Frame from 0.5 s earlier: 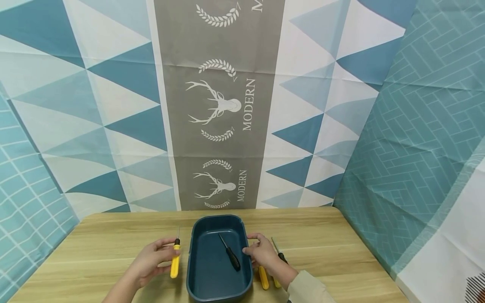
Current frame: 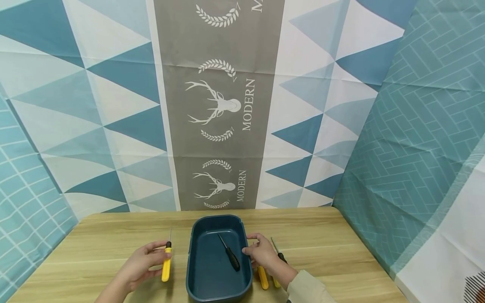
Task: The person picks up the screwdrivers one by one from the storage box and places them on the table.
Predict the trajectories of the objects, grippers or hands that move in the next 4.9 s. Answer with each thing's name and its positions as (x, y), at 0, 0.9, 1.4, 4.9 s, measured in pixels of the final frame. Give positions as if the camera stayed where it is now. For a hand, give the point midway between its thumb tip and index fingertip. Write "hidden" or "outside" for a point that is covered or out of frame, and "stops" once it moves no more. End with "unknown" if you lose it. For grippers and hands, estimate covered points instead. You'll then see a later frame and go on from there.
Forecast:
yellow-handled screwdriver: (167, 258) (157, 261) (151, 262) (122, 277)
left hand: (162, 252) (151, 255) (146, 257) (120, 273)

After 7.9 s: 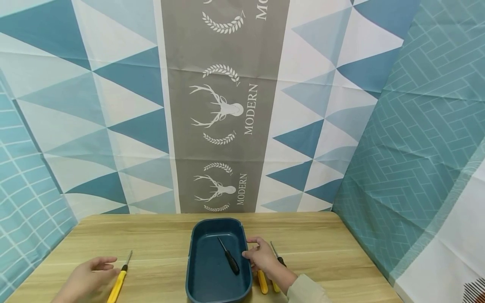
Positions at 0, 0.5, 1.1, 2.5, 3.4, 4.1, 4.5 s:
left hand: (112, 269) (117, 254) (128, 244) (145, 238) (155, 240) (168, 242) (173, 243)

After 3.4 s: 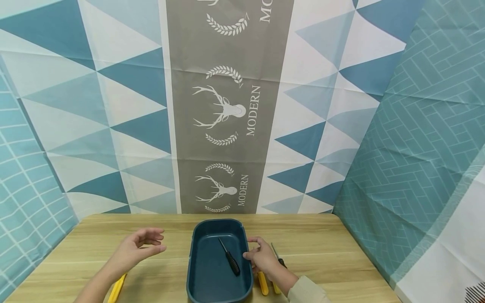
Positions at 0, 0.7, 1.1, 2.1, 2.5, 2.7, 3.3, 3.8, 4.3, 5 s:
left hand: (157, 240) (169, 242) (174, 243) (191, 242) (196, 242) (198, 243) (203, 245) (213, 247) (219, 250) (218, 250)

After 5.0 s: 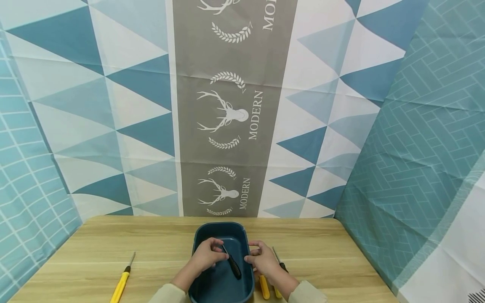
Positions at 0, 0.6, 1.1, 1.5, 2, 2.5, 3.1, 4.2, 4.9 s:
left hand: (219, 252) (220, 252) (224, 256) (228, 260) (228, 264) (227, 265) (227, 264) (222, 266) (229, 268)

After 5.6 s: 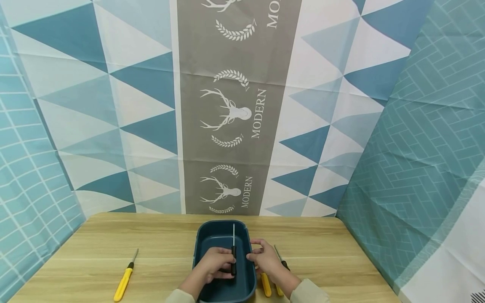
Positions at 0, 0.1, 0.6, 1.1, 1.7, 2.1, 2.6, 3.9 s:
black-handled screwdriver: (233, 251) (233, 250) (231, 248) (228, 248) (217, 248) (210, 247) (198, 247) (172, 250)
left hand: (229, 261) (229, 260) (227, 258) (223, 258) (212, 258) (204, 256) (192, 254) (165, 260)

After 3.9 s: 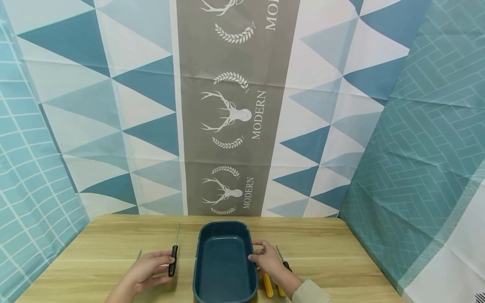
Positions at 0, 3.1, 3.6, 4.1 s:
black-handled screwdriver: (174, 251) hidden (117, 274) hidden

